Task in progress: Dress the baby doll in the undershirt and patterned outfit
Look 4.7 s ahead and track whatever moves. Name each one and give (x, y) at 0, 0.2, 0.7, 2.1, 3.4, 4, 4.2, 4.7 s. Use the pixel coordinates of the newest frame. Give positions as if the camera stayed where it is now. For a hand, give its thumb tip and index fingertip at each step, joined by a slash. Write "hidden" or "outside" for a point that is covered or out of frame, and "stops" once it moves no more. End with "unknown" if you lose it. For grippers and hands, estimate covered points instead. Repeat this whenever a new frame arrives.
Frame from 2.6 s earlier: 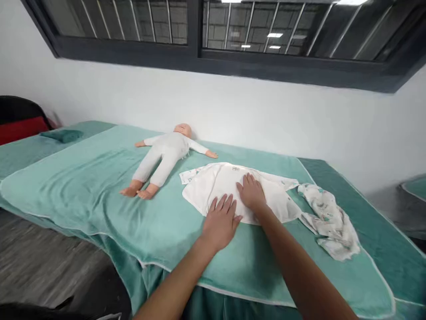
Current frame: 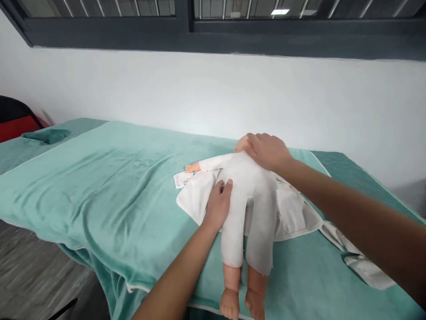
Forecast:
white patterned baby shirt: (278, 204) (278, 204) (218, 198) (218, 197) (219, 197) (220, 189) (216, 189) (243, 170)
left hand: (230, 179)/(231, 186) (223, 180)/(228, 191) (212, 172)/(210, 171) (206, 167)/(209, 168) (206, 173)/(205, 172) (228, 162)/(226, 154) (232, 154)/(226, 146) (270, 187)/(274, 181)
right hand: (244, 147)/(246, 141) (209, 167)/(210, 161) (211, 162)/(214, 158) (216, 162)/(216, 160) (275, 165)/(277, 160) (263, 170)/(267, 158) (260, 172)/(265, 159) (259, 173)/(266, 161)

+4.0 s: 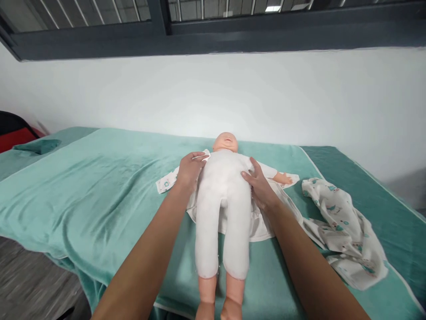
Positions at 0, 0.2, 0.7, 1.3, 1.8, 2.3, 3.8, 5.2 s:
white patterned baby shirt: (198, 191) (193, 191) (213, 170) (212, 186) (210, 187) (208, 187) (212, 187) (253, 200)
left hand: (207, 162)/(205, 155) (208, 154)/(204, 147) (239, 187)/(245, 180) (164, 183)/(164, 167) (154, 179)/(158, 169) (155, 176)/(158, 166) (187, 220)/(190, 213) (260, 177)/(259, 172)
right hand: (240, 169)/(250, 157) (237, 171)/(247, 158) (236, 173)/(248, 159) (237, 173)/(247, 160) (246, 163)/(243, 163) (218, 155)/(213, 149) (226, 157)/(220, 154) (284, 164)/(281, 165)

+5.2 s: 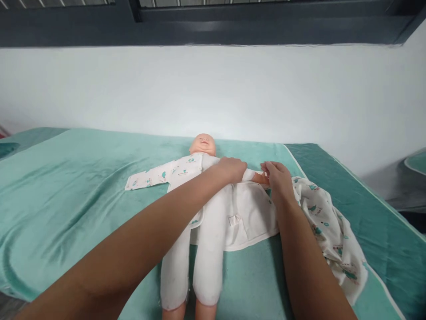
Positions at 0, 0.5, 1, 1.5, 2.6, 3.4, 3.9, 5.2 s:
white patterned baby shirt: (236, 203) (231, 204) (232, 197) (230, 195) (209, 185) (202, 190) stops
left hand: (242, 178)/(242, 173) (234, 167)/(239, 163) (224, 168)/(229, 170) (227, 171)/(229, 167) (202, 154)/(209, 154) (199, 148)/(199, 155) (201, 174)/(191, 187) (141, 187)/(136, 175)
right hand: (266, 163)/(264, 164) (243, 183)/(245, 180) (265, 161)/(265, 169) (254, 159)/(248, 161) (230, 204)/(225, 201) (220, 228)/(218, 206) (220, 219)/(210, 214) (271, 190)/(272, 179)

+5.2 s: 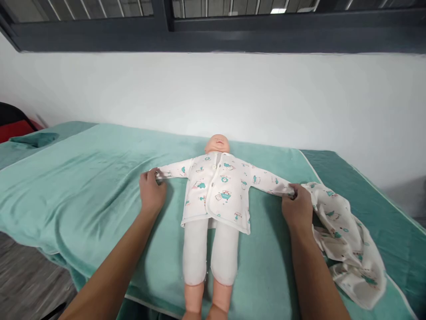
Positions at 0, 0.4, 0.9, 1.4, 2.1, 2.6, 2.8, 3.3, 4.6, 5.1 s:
baby doll with white cloth body: (215, 197) (215, 197) (215, 197) (215, 197) (215, 197) (215, 197) (215, 197) (215, 197) (223, 183) (224, 183)
white patterned baby shirt: (216, 187) (219, 189) (219, 187) (217, 187) (215, 187) (215, 187) (213, 184) (213, 185) (224, 172) (224, 171)
left hand: (163, 180)/(159, 168) (153, 180)/(153, 169) (151, 185)/(154, 171) (174, 181)/(177, 178) (172, 181)/(178, 177) (171, 180)/(177, 178) (171, 180)/(176, 178) (170, 179)/(176, 177) (201, 166)/(204, 163) (194, 174)/(198, 176)
right hand: (286, 193)/(287, 183) (287, 185)/(285, 176) (291, 180)/(286, 174) (228, 157)/(226, 160) (217, 150)/(219, 155) (217, 163)/(220, 168) (206, 206)/(212, 194) (221, 220)/(214, 222) (249, 173)/(246, 170) (280, 184)/(287, 178)

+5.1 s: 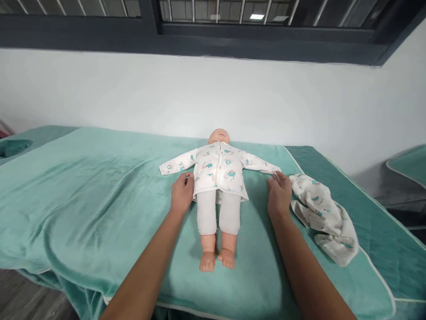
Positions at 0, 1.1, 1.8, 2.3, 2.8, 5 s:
white patterned baby shirt: (220, 170) (206, 200) stops
white patterned baby pants: (324, 215) (231, 212) (219, 211) (229, 291) (238, 256) (198, 240)
left hand: (192, 175)/(195, 176) (218, 198)/(221, 178) unknown
right hand: (270, 178)/(275, 172) (230, 212)/(225, 183) unknown

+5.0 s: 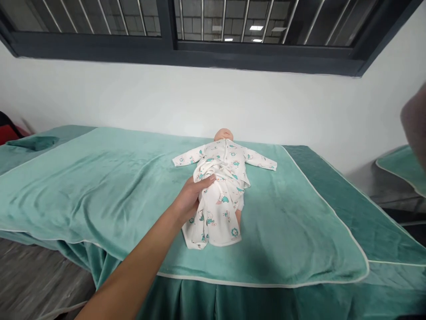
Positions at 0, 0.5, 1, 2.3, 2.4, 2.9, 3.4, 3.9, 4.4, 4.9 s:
white patterned baby pants: (214, 204) (217, 205) (217, 203) (226, 197) (225, 194) (230, 200) (232, 232) (232, 231) (234, 221) (230, 201)
left hand: (217, 177)/(219, 168) (219, 177)/(221, 168) (224, 172)/(226, 166) (231, 180)/(234, 175) (225, 168)/(229, 164) (240, 186)/(245, 190) (238, 214)/(238, 212) (241, 212)/(241, 212) (246, 200)/(244, 199) (243, 180)/(237, 182)

